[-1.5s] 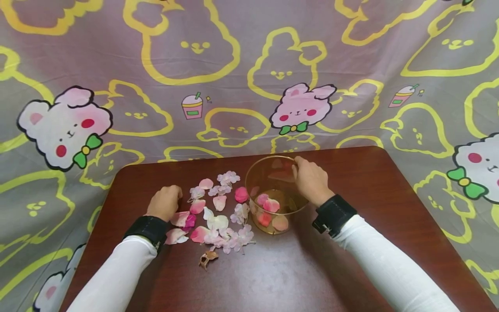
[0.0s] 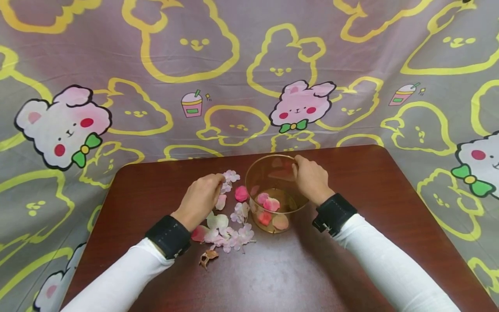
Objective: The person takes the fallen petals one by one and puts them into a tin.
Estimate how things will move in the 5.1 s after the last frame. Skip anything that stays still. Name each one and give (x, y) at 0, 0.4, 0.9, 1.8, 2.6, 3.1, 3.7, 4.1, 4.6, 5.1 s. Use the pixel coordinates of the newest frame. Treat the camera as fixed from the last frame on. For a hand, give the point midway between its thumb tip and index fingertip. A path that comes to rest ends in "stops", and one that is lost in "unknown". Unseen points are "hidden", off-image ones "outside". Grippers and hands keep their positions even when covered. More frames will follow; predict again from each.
cream petal with pink edge: (224, 179) (243, 183) (259, 188) (283, 222) stops
large white petal: (218, 222) (218, 222) (218, 222) (218, 222) (218, 222) (218, 222) (218, 222) (222, 222) (222, 213) (226, 208)
left hand: (215, 183) (234, 183) (248, 189) (253, 188) (220, 180) (208, 208) (210, 216) (209, 213) (209, 208) (214, 203)

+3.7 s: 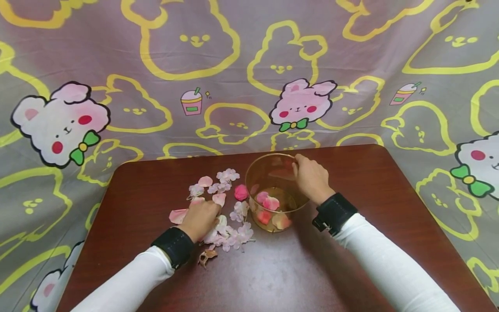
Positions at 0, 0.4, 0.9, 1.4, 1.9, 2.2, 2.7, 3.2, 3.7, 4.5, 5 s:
large white petal: (221, 222) (221, 221) (222, 212) (226, 207) (231, 200) (231, 193) (234, 175) (257, 175) (270, 187) (266, 215) (266, 215)
left hand: (209, 214) (208, 212) (208, 207) (214, 202) (218, 195) (219, 189) (221, 174) (242, 175) (253, 186) (255, 185) (232, 171)

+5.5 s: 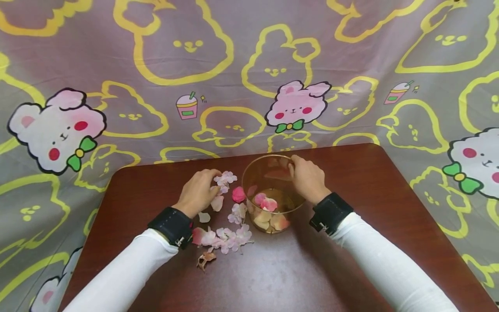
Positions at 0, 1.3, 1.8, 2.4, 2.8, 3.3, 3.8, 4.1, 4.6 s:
pale pink round petal: hidden (205, 185) (208, 177) (217, 182) (224, 176) (238, 176) (258, 185) (262, 189) (258, 200)
left hand: (211, 180) (200, 194) (198, 181) (205, 181) (212, 176) (227, 176) (246, 186) (250, 189) (250, 186)

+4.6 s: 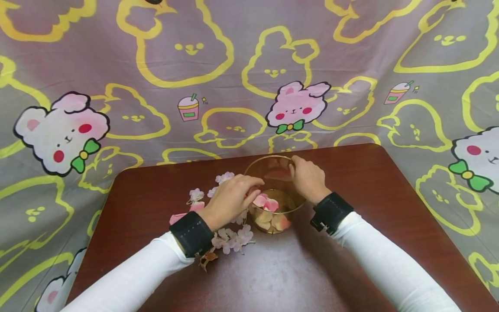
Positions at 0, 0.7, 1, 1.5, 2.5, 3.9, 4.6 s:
pink and white teardrop petal: (219, 204) (219, 204) (219, 204) (219, 204) (223, 209) (226, 181) (243, 169)
left hand: (251, 186) (226, 176) (218, 183) (216, 198) (213, 208) (218, 181) (230, 173)

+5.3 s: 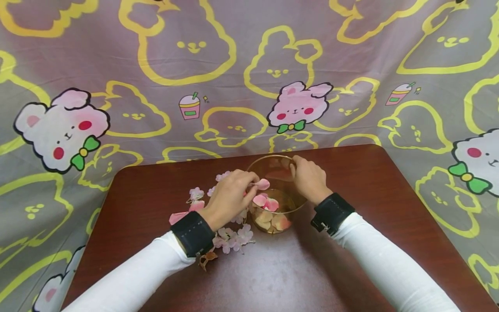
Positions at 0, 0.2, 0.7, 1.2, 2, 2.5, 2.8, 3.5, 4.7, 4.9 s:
pink and white teardrop petal: (263, 184) (264, 194) (264, 201) stops
rose pink petal: (196, 205) (196, 205) (196, 205) hidden hidden (200, 207) (200, 207) (197, 198) (214, 185) (220, 185)
left hand: (248, 185) (248, 187) (244, 184) (226, 179) (198, 199) (193, 204) (192, 206) (189, 199) (205, 188) (209, 188)

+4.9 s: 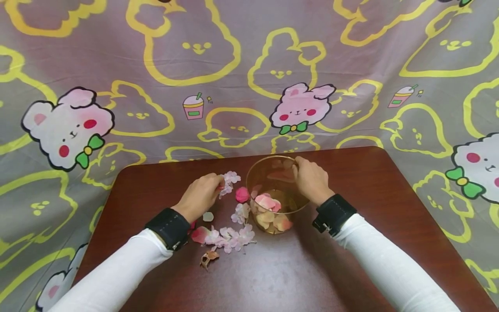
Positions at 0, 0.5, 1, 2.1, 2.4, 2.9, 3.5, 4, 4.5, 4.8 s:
rose pink petal: (222, 185) (234, 182) (246, 181) (266, 195) (267, 205) stops
left hand: (212, 187) (225, 186) (237, 182) (257, 186) (257, 185) (240, 179) (209, 192) (187, 204) (176, 213) (173, 218)

